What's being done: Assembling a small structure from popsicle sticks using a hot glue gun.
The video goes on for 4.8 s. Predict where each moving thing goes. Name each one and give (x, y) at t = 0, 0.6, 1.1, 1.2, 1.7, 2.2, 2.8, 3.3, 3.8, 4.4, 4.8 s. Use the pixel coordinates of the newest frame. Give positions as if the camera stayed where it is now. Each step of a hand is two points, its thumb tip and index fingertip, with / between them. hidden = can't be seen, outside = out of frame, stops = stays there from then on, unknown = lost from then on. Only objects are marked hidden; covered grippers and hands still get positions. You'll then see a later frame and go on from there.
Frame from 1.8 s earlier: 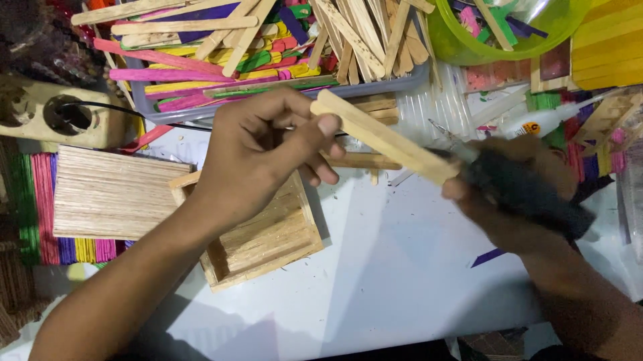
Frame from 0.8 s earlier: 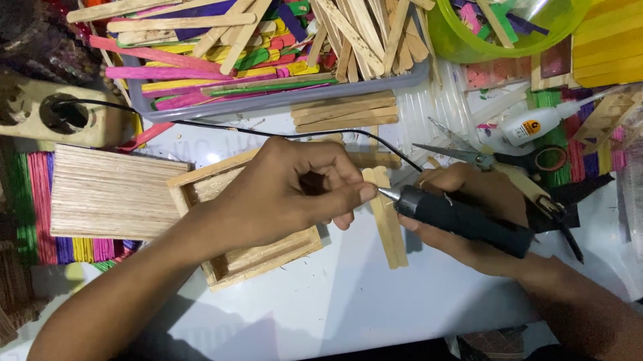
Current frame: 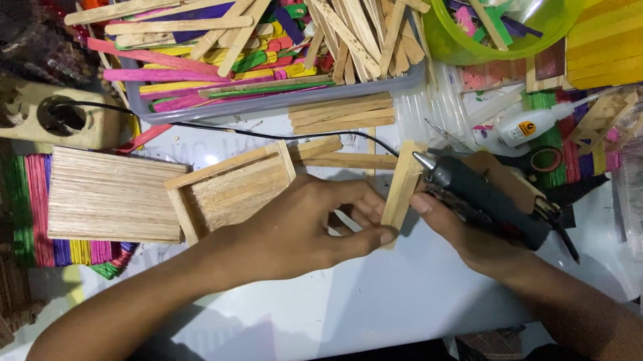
joined plain popsicle sticks: (403, 193) (388, 165) (407, 198) (407, 202) (426, 169) (423, 172) (390, 134) (390, 151) (388, 150) (386, 151) (382, 151)
black hot glue gun: (484, 199) (510, 190) (526, 177) (525, 174) (588, 152) (578, 157) (512, 178) (494, 183) (495, 182) (507, 178) (509, 176)
left hand: (388, 239)/(388, 227) (366, 201)/(364, 200) (367, 228)/(375, 216) (367, 229)/(375, 216) (355, 169)/(354, 149) (376, 212)/(378, 200) (356, 190)/(363, 194) (348, 208)/(364, 191) (344, 205)/(376, 163) (343, 206)/(374, 166) (344, 208)/(370, 172)
right hand: (418, 195)/(448, 181) (455, 184)/(455, 176) (455, 167)/(454, 162) (452, 167)/(454, 170) (512, 154)/(479, 143) (498, 158)/(476, 140) (466, 196)/(479, 150) (447, 196)/(472, 165) (449, 195)/(470, 167) (462, 192)/(482, 160) (467, 188)/(482, 150)

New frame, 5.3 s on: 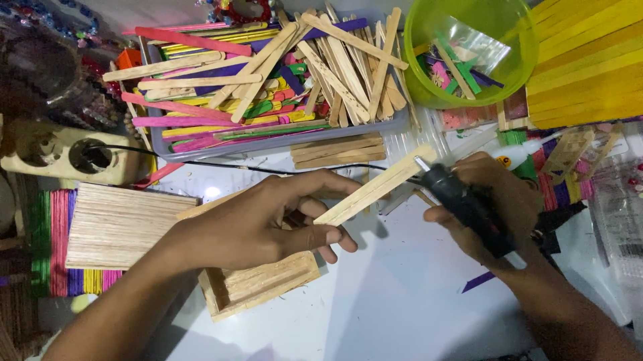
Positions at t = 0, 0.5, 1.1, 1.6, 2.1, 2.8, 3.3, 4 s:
joined plain popsicle sticks: (375, 189) (372, 190) (364, 199) (358, 206) (357, 205) stops
black hot glue gun: (467, 209) (459, 216) (457, 220) (452, 223) (446, 223) (442, 223) (442, 222) (447, 224)
left hand: (340, 238)/(367, 202) (337, 234)/(361, 203) (331, 242)/(364, 210) (322, 248)/(371, 199) (330, 245)/(369, 206) (329, 237)/(368, 203) (328, 242)/(372, 197) (328, 236)/(372, 194)
right hand: (426, 214)/(447, 189) (420, 226)/(441, 199) (415, 225)/(441, 201) (409, 232)/(459, 221) (402, 235)/(445, 230) (403, 226)/(430, 202) (401, 234)/(438, 223) (405, 224)/(430, 202)

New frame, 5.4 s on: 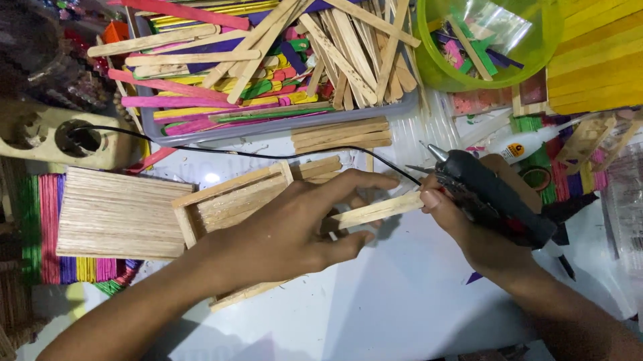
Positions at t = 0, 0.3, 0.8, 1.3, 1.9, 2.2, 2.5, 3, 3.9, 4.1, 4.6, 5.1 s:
joined plain popsicle sticks: (372, 213) (368, 207) (356, 182) (355, 183) (355, 184) (356, 185) (354, 180) (359, 184) (359, 184) (360, 184) (361, 179) (376, 173)
black hot glue gun: (495, 198) (502, 190) (455, 223) (448, 220) (443, 222) (444, 221) (451, 214) (439, 223) (439, 218) stops
left hand: (363, 240)/(397, 184) (363, 218)/(391, 191) (360, 199)/(370, 162) (360, 198)/(369, 163) (361, 199)/(370, 163) (361, 199)/(369, 164) (360, 194)/(365, 158) (363, 203)/(367, 163) (364, 201)/(366, 162) (365, 201)/(368, 162) (358, 199)/(368, 156) (358, 203)/(370, 155)
right hand: (428, 188)/(432, 196) (431, 182)/(433, 206) (421, 241)/(430, 203) (410, 235)/(428, 206) (404, 235)/(421, 209) (409, 235)/(439, 198) (416, 225)/(444, 181) (402, 228)/(426, 194) (402, 217)/(426, 193) (398, 215)/(419, 195) (395, 210)/(424, 187) (397, 210)/(429, 185)

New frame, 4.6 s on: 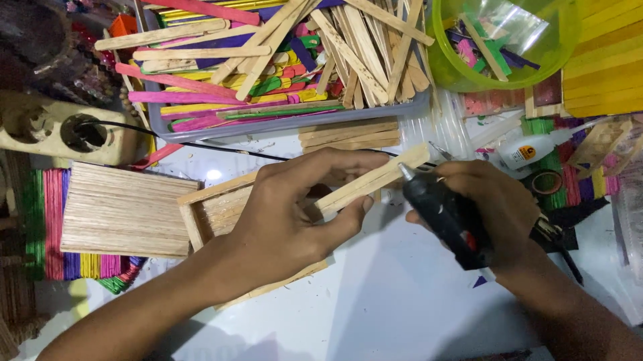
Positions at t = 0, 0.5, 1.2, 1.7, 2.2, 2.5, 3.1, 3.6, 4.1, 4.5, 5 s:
joined plain popsicle sticks: (373, 179) (388, 174) (383, 175) (378, 178) (378, 178) (377, 181) (378, 179) (384, 178) stops
black hot glue gun: (448, 219) (449, 217) (455, 205) (452, 210) (458, 209) (447, 218) (445, 220) (450, 216) (453, 215) (432, 226) (461, 209)
left hand: (369, 200)/(380, 156) (368, 203)/(382, 155) (365, 203)/(378, 145) (356, 209)/(381, 147) (355, 206)/(380, 148) (351, 208)/(381, 143) (356, 208)/(381, 141) stops
right hand: (404, 212)/(435, 188) (405, 211)/(440, 187) (412, 199)/(441, 180) (413, 207)/(437, 183) (419, 203)/(446, 180) (408, 211)/(437, 186) (406, 212)/(434, 189) (409, 212)/(433, 189) (411, 203)/(440, 181) (393, 218)/(421, 185) (424, 203)/(446, 183)

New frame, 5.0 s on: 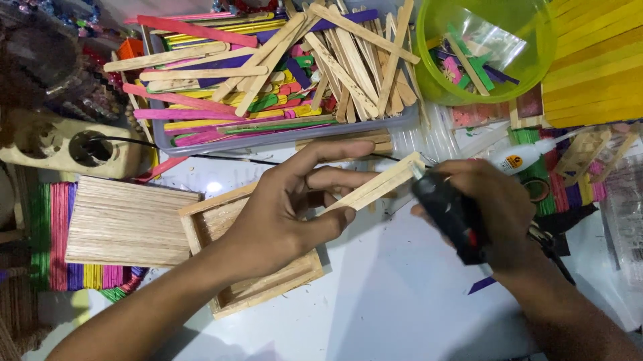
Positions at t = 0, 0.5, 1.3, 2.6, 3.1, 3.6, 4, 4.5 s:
joined plain popsicle sticks: (374, 187) (384, 215) (371, 203) (355, 171) (349, 186) (336, 188) (334, 192) (330, 197)
black hot glue gun: (450, 217) (497, 197) (501, 194) (511, 231) (471, 252) (468, 252) (466, 254) (463, 258)
left hand: (352, 217)/(370, 152) (356, 238)/(385, 173) (357, 215)/(365, 151) (343, 197)/(351, 165) (338, 204)/(352, 170) (326, 205)/(342, 170) (322, 206)/(338, 177) (318, 210)/(337, 182)
right hand: (416, 212)/(435, 192) (441, 192)/(434, 214) (445, 193)/(440, 216) (459, 212)/(458, 206) (447, 212)/(453, 235) (423, 242)/(431, 241) (422, 244)/(429, 241) (426, 252)/(425, 226)

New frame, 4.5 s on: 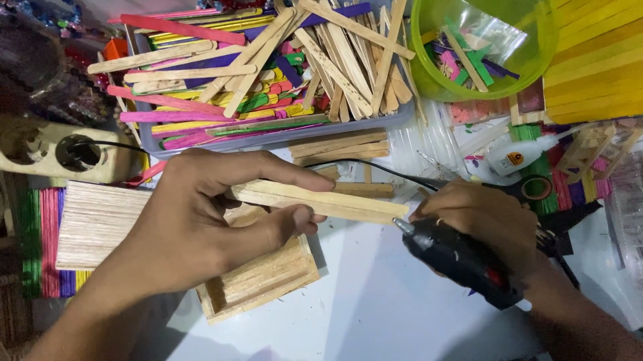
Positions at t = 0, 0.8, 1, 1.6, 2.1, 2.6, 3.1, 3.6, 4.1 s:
joined plain popsicle sticks: (320, 203) (314, 209) (315, 210) (309, 205) (294, 206) (307, 200) (324, 208) (333, 316) (319, 333)
black hot glue gun: (460, 261) (453, 265) (457, 263) (450, 263) (507, 256) (494, 258) (498, 237) (563, 214) (556, 227)
left hand: (306, 216)/(326, 186) (297, 222)/(323, 193) (294, 221)/(324, 192) (294, 222)/(322, 193) (282, 215)/(301, 184) (298, 215)/(315, 182) (314, 221)/(333, 192) (312, 314)/(342, 289) (317, 354)/(357, 321)
right hand: (423, 254)/(422, 228) (434, 244)/(418, 235) (435, 247)/(417, 233) (428, 246)/(413, 231) (452, 236)/(455, 216) (442, 247)/(439, 235) (434, 222)/(429, 224) (486, 187)/(469, 219) (480, 205)/(462, 225)

